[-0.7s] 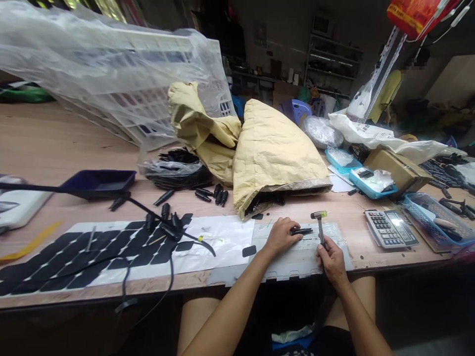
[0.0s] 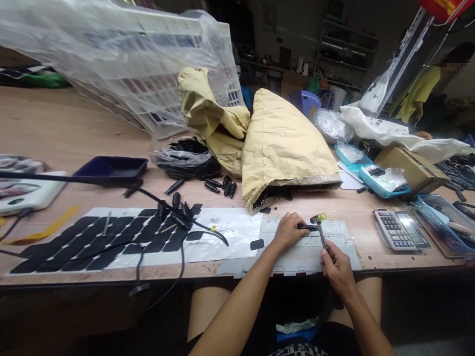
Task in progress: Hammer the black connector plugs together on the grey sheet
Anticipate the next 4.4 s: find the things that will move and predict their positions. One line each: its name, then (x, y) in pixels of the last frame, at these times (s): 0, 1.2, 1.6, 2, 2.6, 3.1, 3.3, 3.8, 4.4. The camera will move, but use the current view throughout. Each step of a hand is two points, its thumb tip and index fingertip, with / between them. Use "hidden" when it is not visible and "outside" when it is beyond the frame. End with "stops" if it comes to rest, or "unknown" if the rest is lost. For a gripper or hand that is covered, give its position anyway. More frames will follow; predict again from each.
small mallet with yellow tip: (322, 235) (327, 232) (327, 231) (328, 231) (329, 232) (323, 237) (322, 239) (325, 230) (329, 229)
black connector plug: hidden hidden hidden hidden (305, 228) (306, 230) (306, 231) (307, 231) (310, 304)
left hand: (307, 231)/(306, 228) (295, 308)/(304, 294) (305, 225)/(305, 231) (295, 196)/(289, 198) (305, 234)/(303, 229) (307, 233)/(307, 229) (306, 233)/(307, 229) (307, 234)/(307, 229) (311, 310)/(311, 307)
right hand: (322, 251)/(318, 241) (325, 244)/(321, 240) (325, 245)/(321, 239) (327, 245)/(323, 238) (327, 246)/(323, 239) (322, 252)/(319, 242) (322, 250)/(317, 245) (324, 243)/(321, 236) (327, 238)/(324, 234)

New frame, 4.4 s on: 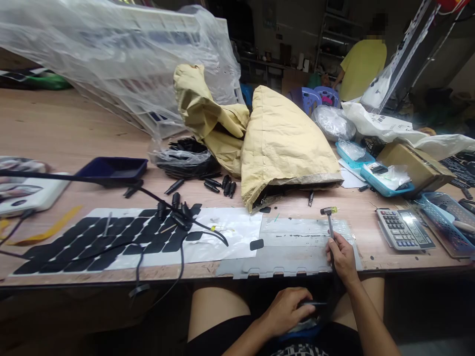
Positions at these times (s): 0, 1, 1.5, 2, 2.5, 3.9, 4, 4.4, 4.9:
small mallet with yellow tip: (331, 227) (340, 226) (330, 230) (322, 238) (324, 232) (331, 227) (332, 227) stops
black connector plug: (311, 199) (317, 202) (305, 228) (304, 227) (305, 228) hidden hidden hidden hidden
left hand: (312, 309)/(313, 306) (317, 204)/(315, 203) (305, 231)/(305, 227) (306, 231)/(305, 227) (306, 231)/(306, 228) (310, 301)/(314, 301) (318, 300)/(321, 300) (316, 195)/(316, 193) (314, 188)/(311, 188)
right hand: (329, 237)/(326, 233) (338, 237)/(335, 230) (328, 242)/(325, 236) (323, 251)/(318, 244) (323, 245)/(319, 237) (328, 239)/(327, 232) (329, 238)/(327, 232) (334, 237)/(332, 232) (333, 238)/(329, 232)

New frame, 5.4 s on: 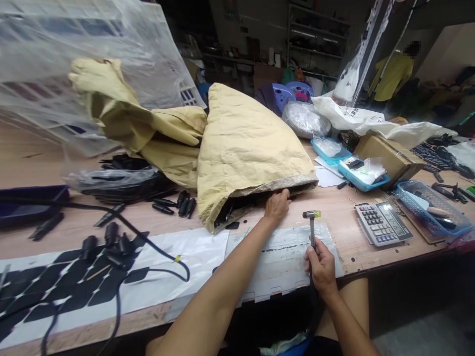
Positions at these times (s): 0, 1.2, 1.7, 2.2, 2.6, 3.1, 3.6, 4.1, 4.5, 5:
small mallet with yellow tip: (312, 234) (312, 232) (307, 241) (301, 245) (296, 246) (313, 236) (310, 235) (324, 235) (324, 234) (308, 236)
black connector plug: hidden hidden hidden (296, 232) (296, 232) (296, 232) (296, 232) (296, 232) (304, 216) (272, 242)
left hand: (290, 201)/(289, 195) (290, 237)/(291, 228) (289, 236)/(289, 231) (289, 235)/(289, 232) (289, 236)/(287, 234) (287, 246)/(288, 242) (282, 317)/(287, 295) (309, 322)/(312, 319) (313, 214)/(307, 214) (283, 239)/(283, 235)
right hand: (309, 246)/(306, 239) (309, 246)/(307, 239) (305, 256)/(303, 249) (301, 260)/(298, 253) (296, 258)/(293, 250) (312, 248)/(308, 242) (309, 250)/(306, 242) (321, 249)/(318, 238) (321, 250)/(319, 239) (307, 251)/(304, 245)

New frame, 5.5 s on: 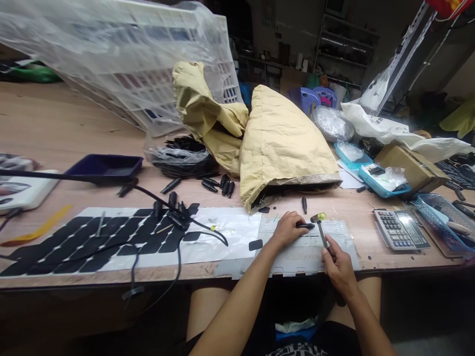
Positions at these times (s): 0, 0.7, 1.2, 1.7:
small mallet with yellow tip: (323, 235) (327, 228) stops
black connector plug: (305, 225) (304, 225) (330, 312) hidden
left hand: (306, 229)/(305, 226) (306, 229)/(305, 226) (331, 320)/(330, 309) (304, 293)/(303, 286)
right hand: (323, 249)/(322, 235) (326, 239)/(325, 230) (330, 234)/(329, 228) (328, 235)/(328, 227)

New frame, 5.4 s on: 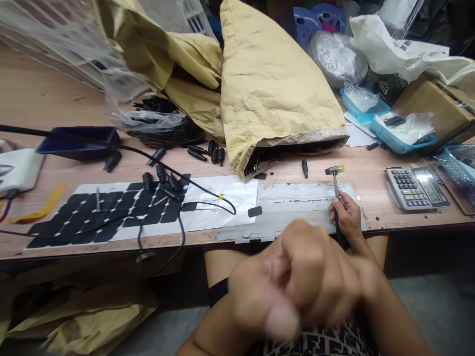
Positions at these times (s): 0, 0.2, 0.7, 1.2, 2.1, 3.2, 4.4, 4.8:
small mallet with yellow tip: (336, 190) (336, 189) (336, 188) (331, 194) (319, 192) (330, 185) (331, 191) (326, 195)
black connector plug: (305, 168) (305, 168) (305, 166) (306, 189) (304, 184) hidden hidden hidden
right hand: (334, 199)/(334, 190) (334, 198)/(333, 190) (334, 198)/(333, 190) (330, 203)/(328, 193) (320, 205)/(320, 195) (327, 195)/(327, 189) (330, 198)/(328, 192) (326, 210)/(327, 193)

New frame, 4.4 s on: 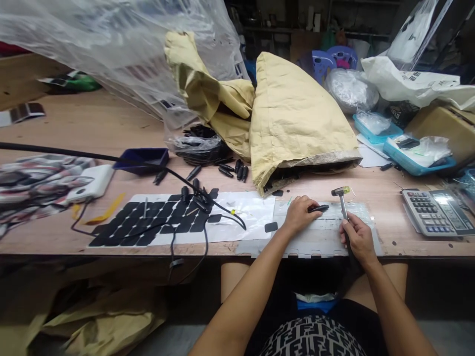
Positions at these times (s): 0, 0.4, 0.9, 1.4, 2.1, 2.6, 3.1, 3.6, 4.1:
small mallet with yellow tip: (344, 211) (339, 215) (331, 220) (352, 212) (350, 212) (350, 212) (351, 212) (350, 213) (339, 221)
left hand: (321, 212)/(320, 207) (321, 211)/(320, 207) (321, 212)/(321, 207) (324, 219)/(323, 215) (320, 297)/(322, 285) (318, 178)/(316, 171) (313, 176)/(311, 175) (321, 214)/(320, 209) (322, 213)/(321, 209)
right hand: (343, 218)/(341, 212) (339, 231)/(340, 213) (335, 232)/(333, 219) (351, 222)/(348, 214) (347, 223)/(345, 216) (347, 224)/(346, 215) (347, 223)/(346, 216) (348, 224)/(345, 215) (339, 235)/(340, 217)

